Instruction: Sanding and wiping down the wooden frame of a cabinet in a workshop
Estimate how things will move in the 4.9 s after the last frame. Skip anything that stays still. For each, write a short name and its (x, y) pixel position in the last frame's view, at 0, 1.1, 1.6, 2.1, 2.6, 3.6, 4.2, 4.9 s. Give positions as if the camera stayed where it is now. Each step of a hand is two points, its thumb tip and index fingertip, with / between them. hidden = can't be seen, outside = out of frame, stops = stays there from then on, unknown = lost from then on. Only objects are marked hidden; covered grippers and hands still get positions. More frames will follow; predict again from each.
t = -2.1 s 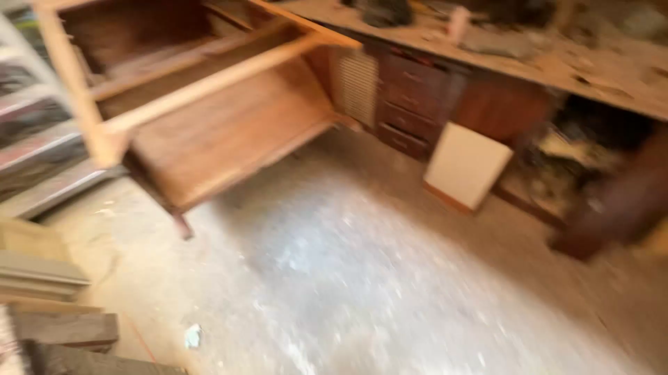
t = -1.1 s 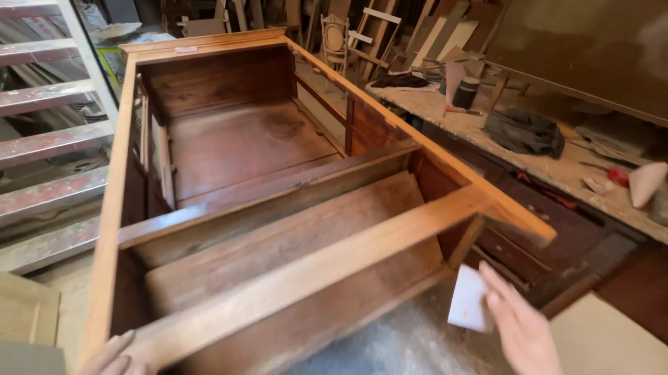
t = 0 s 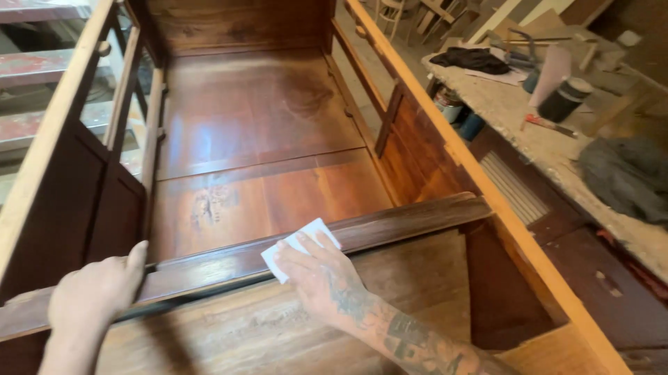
folded white sandpaper sheet: (301, 249) (356, 234) (363, 235) (331, 240) (325, 250) (408, 219) (454, 213) (431, 217)
left hand: (142, 244)/(128, 283) (138, 246)/(131, 280) (137, 250)/(140, 281) (129, 275)/(135, 256) (136, 271)/(141, 236) (125, 245)/(111, 307) (137, 237)/(111, 291) (139, 239)/(126, 294)
right hand: (295, 275)/(279, 262) (352, 246)/(333, 249) (359, 244)/(354, 254) (336, 257)/(326, 258) (321, 277)/(297, 277) (410, 227)/(387, 227) (440, 228)/(427, 213) (428, 234)/(419, 219)

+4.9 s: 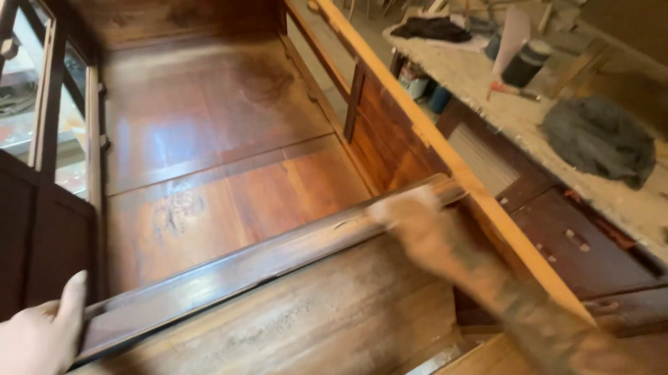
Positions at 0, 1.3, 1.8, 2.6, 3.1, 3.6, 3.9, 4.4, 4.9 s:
folded white sandpaper sheet: (402, 204) (303, 238) (276, 250) (426, 185) (425, 201) (405, 209) (320, 243) (291, 257) (301, 247)
left hand: (83, 271)/(80, 332) (87, 272)/(84, 321) (84, 272)/(78, 315) (87, 271)/(84, 324) (84, 270)/(87, 326) (82, 273)/(84, 319) (81, 275)/(88, 310) (71, 282)/(81, 312) (73, 281)/(79, 315)
right hand: (401, 222)/(390, 208) (311, 259)/(273, 262) (290, 276)/(266, 279) (426, 205)/(415, 188) (428, 220)/(412, 202) (412, 227)/(394, 209) (325, 266)/(290, 262) (301, 285)/(279, 264) (315, 270)/(296, 255)

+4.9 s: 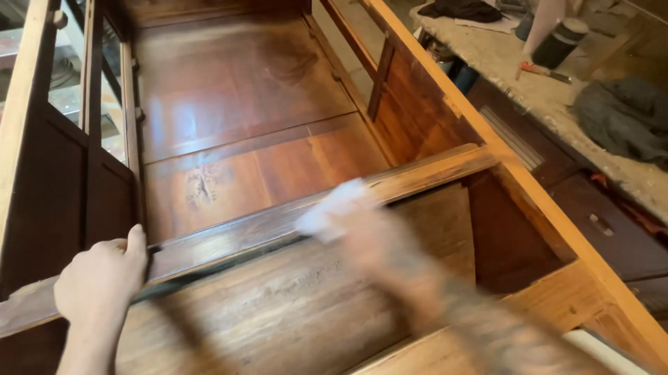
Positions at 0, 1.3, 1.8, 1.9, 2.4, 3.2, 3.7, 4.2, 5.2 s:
folded white sandpaper sheet: (336, 209) (440, 264) (492, 238) (434, 219) (430, 171) (311, 217) hidden hidden hidden
left hand: (135, 229)/(137, 262) (235, 237)/(225, 208) (550, 265)/(500, 217) (458, 222)/(440, 188) (458, 178)/(445, 160) (339, 214)/(332, 206) (362, 206)/(354, 203) (374, 209)/(370, 210) (371, 214)/(364, 207)
right hand: (349, 231)/(331, 217) (467, 258)/(445, 263) (517, 301)/(483, 240) (530, 273)/(518, 241) (503, 210)/(505, 168) (513, 213)/(501, 174) (519, 213)/(504, 168) (513, 216)/(505, 172) (519, 216)/(504, 171)

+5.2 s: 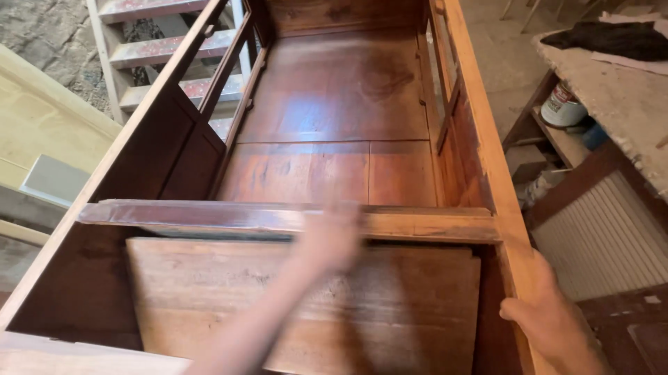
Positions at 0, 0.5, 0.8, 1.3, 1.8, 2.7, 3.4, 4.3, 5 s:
left hand: (349, 237)/(350, 229) (369, 236)/(373, 221) (307, 223)/(314, 198) (292, 229)/(294, 222) (303, 231)/(307, 207) (469, 248)/(486, 227) (265, 219)/(265, 205) (482, 243)/(488, 224) (288, 219)/(295, 199)
right hand: (507, 309)/(522, 249) (505, 307)/(527, 248) (507, 306)/(532, 249) (507, 314)/(531, 252) (508, 313)/(528, 249) (508, 312)/(522, 250) (509, 312)/(524, 250) (507, 312)/(519, 247) (516, 320)/(518, 242)

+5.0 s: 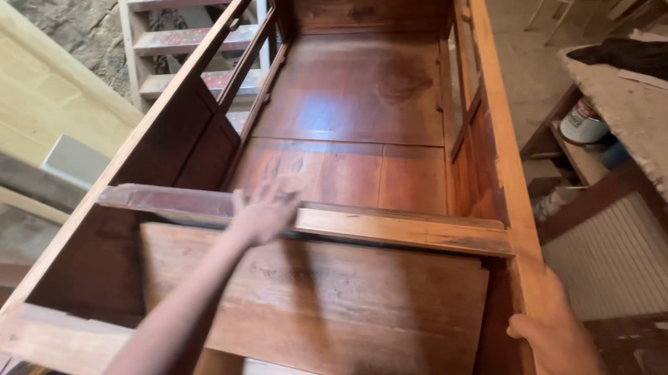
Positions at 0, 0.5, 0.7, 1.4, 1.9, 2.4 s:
folded white sandpaper sheet: hidden hidden hidden (476, 242) (127, 212) (247, 268)
left hand: (295, 215)/(302, 195) (300, 214)/(311, 205) (388, 228)/(389, 218) (475, 263)/(484, 233) (143, 213)/(154, 206) (258, 234)/(269, 235)
right hand: (515, 328)/(522, 252) (505, 319)/(528, 265) (506, 319)/(527, 260) (510, 317)/(524, 274) (348, 250)/(380, 203) (270, 279)/(251, 264)

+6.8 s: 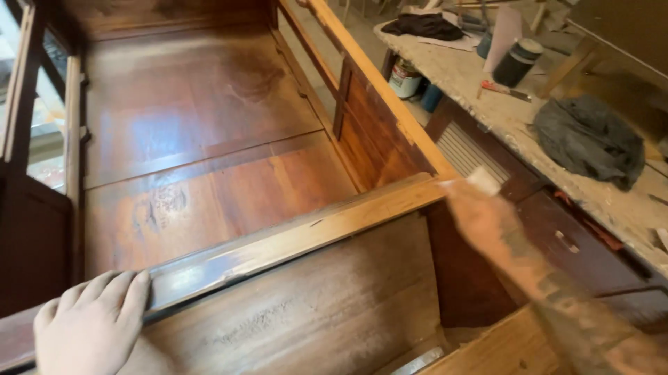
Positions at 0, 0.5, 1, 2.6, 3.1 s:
folded white sandpaper sheet: (474, 182) (426, 174) (401, 182) (473, 169) (402, 200)
right hand: (451, 187)/(449, 184) (433, 184)/(431, 182) (390, 216)/(387, 197) (447, 188)/(447, 179) (403, 197)/(416, 203)

